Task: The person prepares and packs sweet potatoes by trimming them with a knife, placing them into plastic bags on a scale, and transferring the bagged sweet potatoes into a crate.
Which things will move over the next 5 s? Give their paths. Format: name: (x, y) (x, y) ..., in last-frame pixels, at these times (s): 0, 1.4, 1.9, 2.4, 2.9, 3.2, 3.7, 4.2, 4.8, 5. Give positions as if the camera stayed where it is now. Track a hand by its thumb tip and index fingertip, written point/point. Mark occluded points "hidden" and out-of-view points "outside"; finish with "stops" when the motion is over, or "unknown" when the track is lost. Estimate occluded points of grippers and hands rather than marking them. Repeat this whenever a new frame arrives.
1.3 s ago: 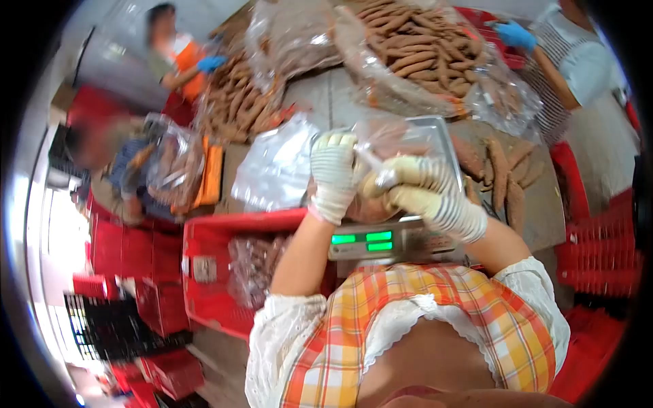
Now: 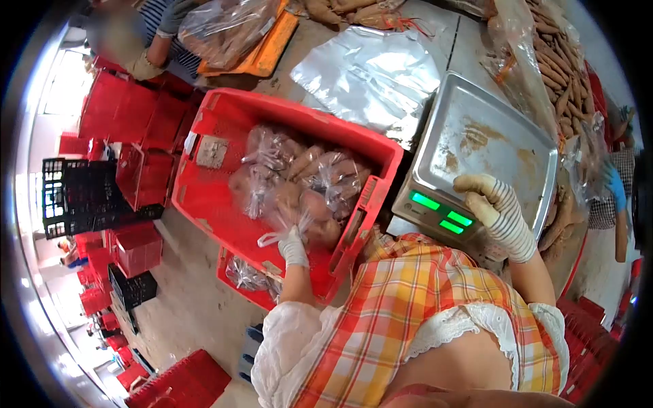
tied plastic bag of sweet potatoes: (304, 212) (339, 185) stops
clear plastic bag with label: (369, 80) (369, 80) (363, 76) (362, 74) (362, 74) (362, 76) (363, 78) (367, 64) (491, 111) (522, 139)
left hand: (294, 225)/(299, 231) (366, 109)/(356, 80) (358, 100)/(357, 94) (354, 90)/(353, 88) (356, 89)/(354, 89) (358, 92)/(354, 90) (359, 96)/(355, 92) (371, 87)/(372, 86) (393, 68)/(387, 52) (444, 54)/(466, 75)
right hand: (472, 197)/(461, 188) (442, 160)/(433, 145) (422, 153)/(413, 140) (428, 153)/(420, 141) (425, 155)/(418, 145) (424, 158)/(417, 146) (425, 157)/(415, 144) (403, 116)/(396, 97) (570, 157)/(565, 123) (579, 206)/(570, 168)

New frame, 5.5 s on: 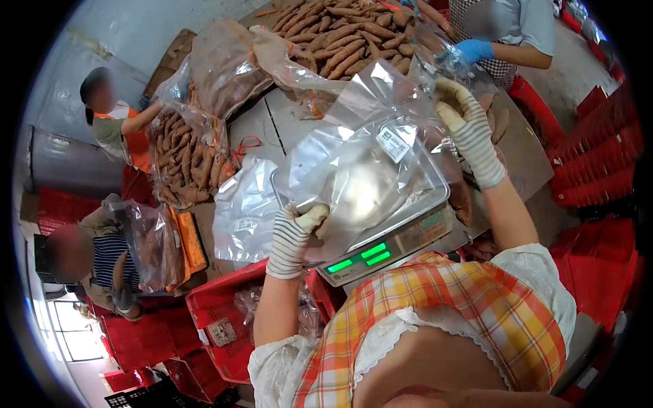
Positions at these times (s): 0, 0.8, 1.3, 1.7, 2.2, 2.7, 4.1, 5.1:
clear plastic bag with label: (362, 163) (377, 177) (373, 185) (371, 181) (343, 188) (374, 145) (330, 181) (390, 141)
left hand: (325, 209)/(326, 209) (374, 230)/(369, 215) (349, 211)/(356, 220) (369, 229)/(360, 230) (299, 221)/(298, 228) (305, 205)/(252, 170) (214, 218)/(197, 191) (271, 202)/(245, 159)
right hand: (441, 106)/(437, 84) (370, 212)/(362, 221) (373, 207)/(372, 214) (362, 216)/(356, 223) (399, 131)/(396, 139) (426, 95)/(415, 95) (379, 199)/(356, 166) (491, 149)/(497, 132)

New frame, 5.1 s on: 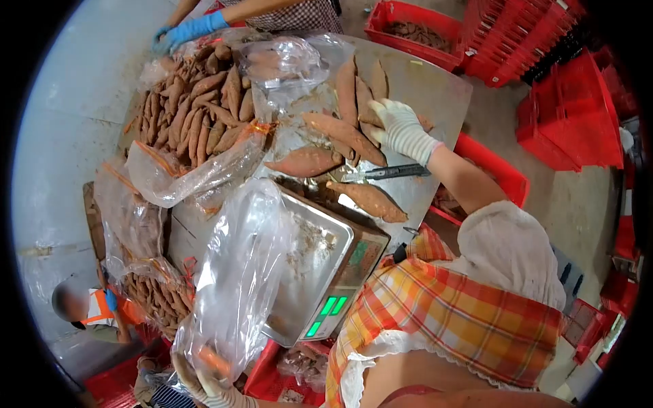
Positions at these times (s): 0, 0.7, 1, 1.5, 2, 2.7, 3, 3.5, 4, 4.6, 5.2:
clear plastic bag with label: (240, 270) (289, 247) stops
black-handled knife: (388, 172) (388, 172) (388, 172) (388, 172) (396, 175) (411, 174) (400, 176) (398, 180) (391, 181) (396, 164) (441, 149)
plump reddish sweet potato: (306, 161) (295, 158) (317, 138) (403, 183) (385, 197) (371, 213) (365, 213) (369, 214) (368, 214) (368, 224) (371, 215)
left hand: (210, 365)/(174, 359) (219, 325)/(187, 306) (346, 268)/(306, 220) (430, 213)/(381, 164) (417, 233)/(370, 177) (405, 242)/(356, 193) (399, 241)/(349, 194) (403, 240)/(353, 192) (402, 241)/(356, 199) (406, 252)/(349, 190) (406, 247)/(351, 185)
right hand: (377, 130)/(374, 105) (311, 174)/(307, 141) (352, 155)/(334, 114) (415, 156)/(394, 133) (412, 179)/(399, 169) (410, 174)/(401, 152) (404, 186)/(396, 161) (406, 183)/(396, 164) (396, 177)/(388, 165) (399, 173)/(392, 154) (401, 243)/(378, 182)

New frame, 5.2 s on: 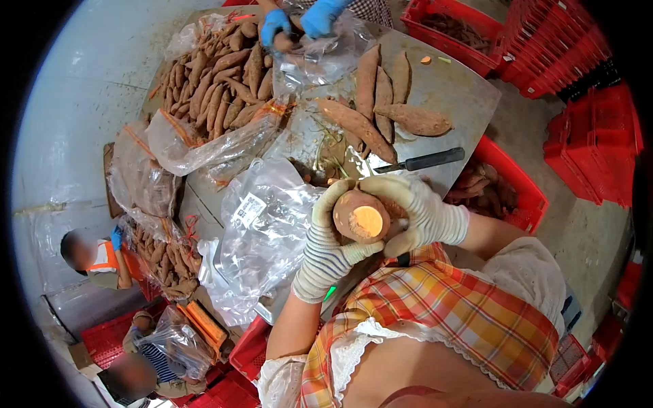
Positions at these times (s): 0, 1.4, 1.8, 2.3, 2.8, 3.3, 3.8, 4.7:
clear plastic bag with label: (263, 235) (263, 235) (263, 236) (214, 300) (195, 329) (208, 310) (231, 246) (217, 280)
plump reddish sweet potato: (360, 215) (384, 141) (381, 142) (241, 164) (253, 260) (251, 274) (242, 254) (242, 254)
knobbly orange sweet potato: (377, 201) (377, 201) (377, 201) (377, 201) (377, 201) (377, 201) (377, 201) (243, 195)
left hand: (387, 255)/(342, 183) (273, 309)/(211, 287) (231, 300)/(225, 293) (196, 299)/(201, 290) (185, 347)/(182, 334) (200, 320)/(188, 302) (180, 330)/(176, 315) (195, 341)/(178, 307)
right hand: (383, 251)/(368, 185) (409, 129)/(383, 113) (407, 122)/(382, 113) (249, 220)/(212, 152) (266, 256)/(250, 256) (257, 279)/(242, 265) (321, 162)/(320, 137) (247, 200)/(238, 154)

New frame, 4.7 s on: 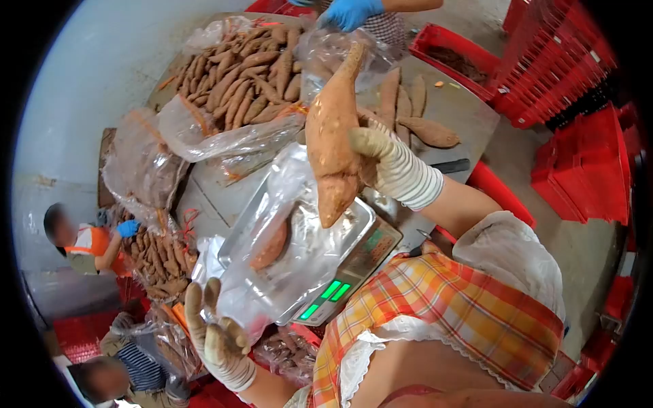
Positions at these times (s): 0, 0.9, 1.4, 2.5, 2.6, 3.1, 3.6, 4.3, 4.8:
clear plastic bag with label: (270, 240) (241, 253) (241, 253) (249, 250) (253, 251) (271, 263) (327, 226) (316, 232) (310, 243)
knobbly orange sweet potato: (335, 141) (282, 217) (292, 212) (297, 246) (299, 290) (294, 244) (300, 244) (309, 245) (309, 245)
long slender sweet potato: (377, 129) (377, 129) (377, 129) (377, 129) (377, 129) (377, 129) (378, 123) (377, 112) (373, 107)
left hand: (215, 326)/(191, 285) (285, 290)/(265, 261) (280, 282)/(269, 258) (225, 367)/(162, 331) (223, 373)/(163, 330) (194, 369)/(151, 323) (295, 288)/(264, 253) (284, 281)/(272, 245) (250, 284)/(233, 253)
right hand: (355, 135)/(318, 113) (281, 223)/(274, 189) (283, 247)/(283, 181) (305, 260)/(278, 234) (311, 307)/(276, 291) (307, 249)/(287, 208) (380, 137)/(384, 109) (391, 106)/(374, 104) (383, 136)/(358, 112)

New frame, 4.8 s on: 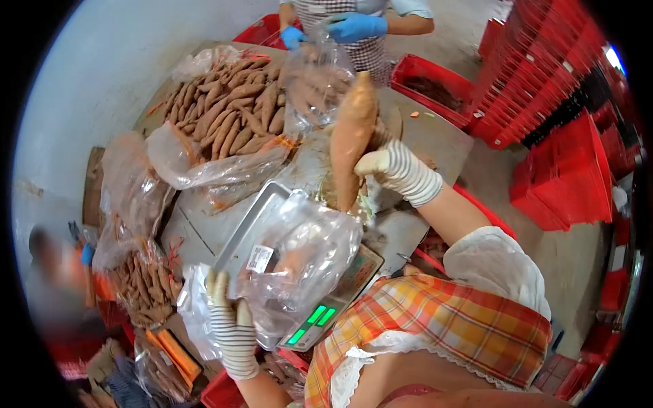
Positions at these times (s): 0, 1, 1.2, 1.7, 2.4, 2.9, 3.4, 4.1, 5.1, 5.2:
clear plastic bag with label: (296, 265) (262, 281) (300, 257) (310, 236) (282, 284) (272, 295) (230, 324) (234, 274) (287, 234) (286, 232)
long slender sweet potato: (352, 138) (244, 250) hidden hidden hidden hidden hidden (240, 258) stops
thick tapered brown sweet potato: (409, 159) (409, 159) (409, 159) (409, 159) (397, 126) (362, 127) (242, 282) (254, 250) (276, 246) (276, 246)
left hand: (238, 306)/(222, 275) (192, 375)/(154, 335) (212, 335)/(190, 299) (207, 296)/(183, 264) (147, 350)/(114, 323) (174, 359)/(133, 314) (195, 384)/(146, 336) (193, 346)/(150, 299) (202, 316)/(165, 275) (203, 313)/(167, 276)
right hand: (361, 164)/(339, 142) (276, 251)/(264, 222) (318, 281)/(294, 256) (415, 180)/(387, 173) (420, 124)/(394, 117) (396, 119)/(354, 107) (267, 290)/(242, 283) (267, 260)/(240, 238) (376, 137)/(368, 125) (375, 134)/(363, 122)

